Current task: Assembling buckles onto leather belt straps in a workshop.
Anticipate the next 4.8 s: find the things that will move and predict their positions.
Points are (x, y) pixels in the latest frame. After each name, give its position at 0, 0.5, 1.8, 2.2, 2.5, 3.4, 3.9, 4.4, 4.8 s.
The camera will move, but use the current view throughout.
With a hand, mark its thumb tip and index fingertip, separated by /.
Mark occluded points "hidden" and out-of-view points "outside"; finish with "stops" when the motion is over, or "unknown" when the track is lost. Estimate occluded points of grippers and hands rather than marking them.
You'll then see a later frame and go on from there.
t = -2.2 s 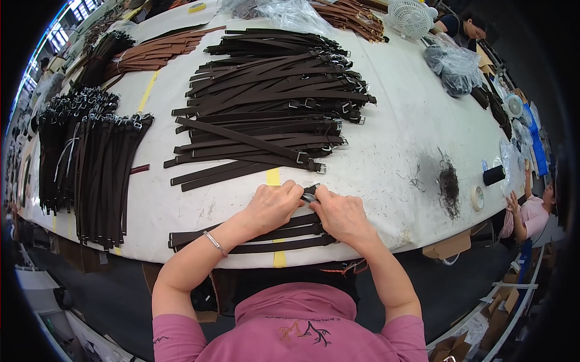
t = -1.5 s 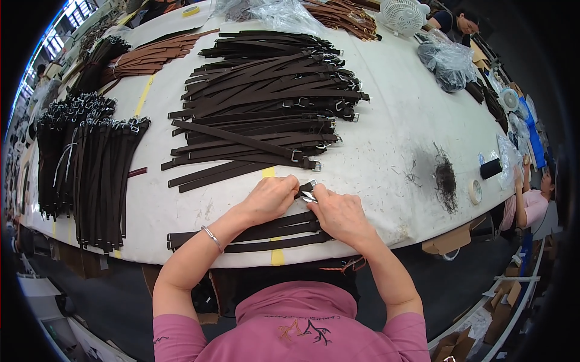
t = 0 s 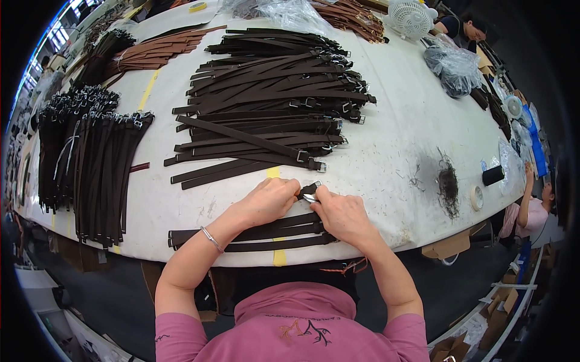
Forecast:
metal thread snips: (310, 198) (308, 197) (460, 171) (445, 158) (311, 189) (303, 187) (304, 188) (325, 169) (352, 175)
dark brown buckled strap: (304, 191) (304, 190) (293, 191) (296, 187) (296, 189) (295, 190) (295, 191) (296, 189) (288, 204)
small bunch of dark brown buckled straps: (263, 236) (263, 236) (263, 236) (263, 236) (263, 236) (263, 236) (263, 236) (263, 236) (251, 234)
left hand: (294, 197)/(293, 195) (295, 194)/(294, 191) (270, 209)/(277, 193) (267, 208)/(285, 189) (271, 208)/(286, 188) unknown
right hand: (314, 205)/(326, 201) (311, 205)/(322, 201) (452, 171)/(457, 171) (437, 165)/(441, 167) (313, 196)/(325, 189) (305, 194)/(317, 183) (306, 194)/(317, 183) (317, 179)/(325, 178) (351, 181)/(358, 182)

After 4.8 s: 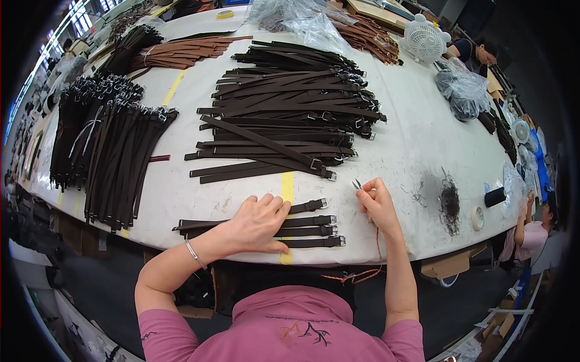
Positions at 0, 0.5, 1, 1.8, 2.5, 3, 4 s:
metal thread snips: (359, 186) (341, 212) (332, 206) (322, 201) (321, 199) (376, 197) (351, 179)
dark brown buckled strap: (298, 208) (302, 205) (306, 202) (307, 204) (308, 204) (309, 201) hidden
small bunch of dark brown buckled straps: (261, 233) (259, 222) (254, 220) (252, 222) (252, 221) (253, 220) (251, 212)
left hand: (283, 247)/(284, 206) (288, 231)/(286, 207) (289, 219)/(294, 202) (290, 218)/(297, 201) (292, 218)/(300, 200) (293, 221)/(298, 202) (289, 205)/(287, 202)
right hand: (358, 192)/(365, 194) (336, 227)/(341, 209) (333, 215)/(335, 202) (325, 208)/(335, 203) (326, 205)/(333, 201) (379, 203)/(382, 198) (346, 185)/(346, 180)

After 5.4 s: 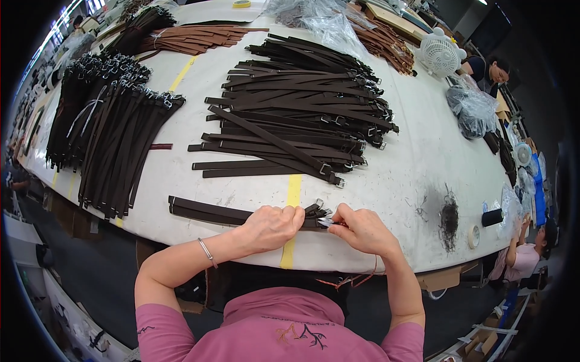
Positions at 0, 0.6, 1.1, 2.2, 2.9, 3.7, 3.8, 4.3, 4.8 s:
metal thread snips: (327, 222) (326, 223) (325, 223) (325, 216) (323, 207) (369, 200) (367, 201) (366, 203) (372, 198)
small bunch of dark brown buckled straps: (245, 217) (245, 219) (245, 219) (246, 217) (238, 221) (133, 154) stops
dark brown buckled strap: (275, 144) (275, 144) (275, 144) (275, 144) (275, 144) (275, 144) (275, 144) (277, 144) (255, 204)
left hand: (292, 223)/(290, 217) (292, 223)/(291, 212) (291, 224)/(293, 211) (290, 222)/(291, 212) (285, 224)/(283, 214) (161, 123)/(133, 108) (163, 119)/(139, 100) (294, 153)/(297, 151) (291, 202)/(292, 196)
right hand: (332, 229)/(340, 222) (330, 228)/(339, 221) (329, 228)/(337, 224) (330, 220)/(336, 221) (321, 224)/(321, 196) (365, 203)/(370, 191) (363, 204)/(367, 192) (362, 206)/(365, 200) (364, 198)/(365, 193)

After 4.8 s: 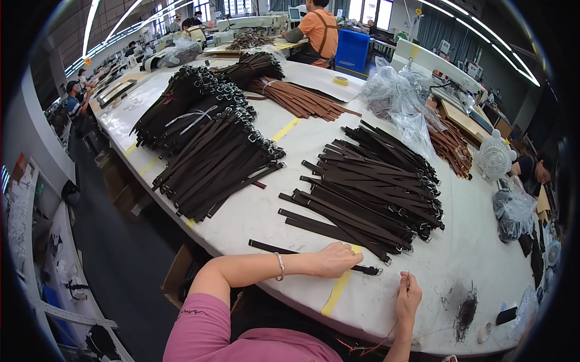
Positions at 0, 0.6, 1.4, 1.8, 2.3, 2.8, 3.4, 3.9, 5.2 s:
metal thread snips: (408, 281) (398, 280) (392, 272) (388, 275) (387, 275) (382, 274) (377, 290) stops
dark brown buckled strap: (313, 260) (336, 276) (364, 276) (362, 281) (357, 282) (367, 284) (359, 286) (365, 285) (366, 286)
left hand: (344, 266)/(347, 262) (349, 282)/(352, 277) (372, 280)/(375, 267) (371, 277)/(373, 277) (361, 286)/(373, 264) (360, 284)/(364, 281) stops
right hand: (401, 279)/(404, 275) (386, 283)/(385, 284) (383, 272)/(380, 280) (380, 275)/(381, 272) (382, 280)/(380, 278) (378, 279)/(380, 277) (375, 297)/(384, 292) (372, 297)/(382, 296) (374, 300)/(383, 300)

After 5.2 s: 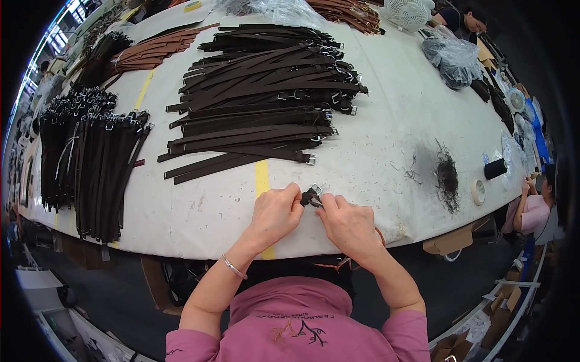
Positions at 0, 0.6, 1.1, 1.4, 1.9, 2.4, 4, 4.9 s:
left hand: (295, 201)/(294, 201) (295, 204)/(294, 203) (296, 205)/(295, 204) (293, 199)/(294, 199) (288, 197)/(290, 191) (304, 202)/(312, 186) (295, 198)/(294, 192) (297, 198)/(296, 197)

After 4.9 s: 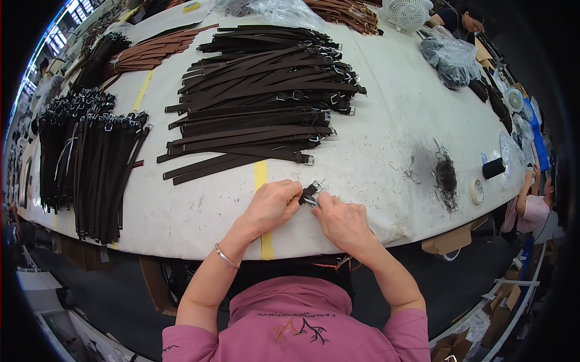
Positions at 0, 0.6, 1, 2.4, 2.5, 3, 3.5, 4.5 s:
metal thread snips: (312, 202) (310, 201) (312, 205) (323, 188) (321, 189) (321, 182) (325, 172) (327, 173)
dark brown buckled strap: (305, 194) (306, 194) (304, 194) (302, 198) (302, 199) (278, 215) stops
left hand: (296, 199)/(295, 198) (296, 201)/(293, 202) (295, 198)/(294, 198) (294, 200)/(293, 195) (293, 198)/(290, 195) (286, 183)/(284, 189) (286, 188)/(289, 189) (288, 180)/(287, 186)
right hand: (315, 210)/(326, 206) (315, 208)/(324, 205) (316, 211)/(326, 205) (318, 198)/(324, 181) (317, 197)/(321, 180) (317, 192)/(321, 183) (317, 189)/(318, 181) (317, 188)/(316, 181)

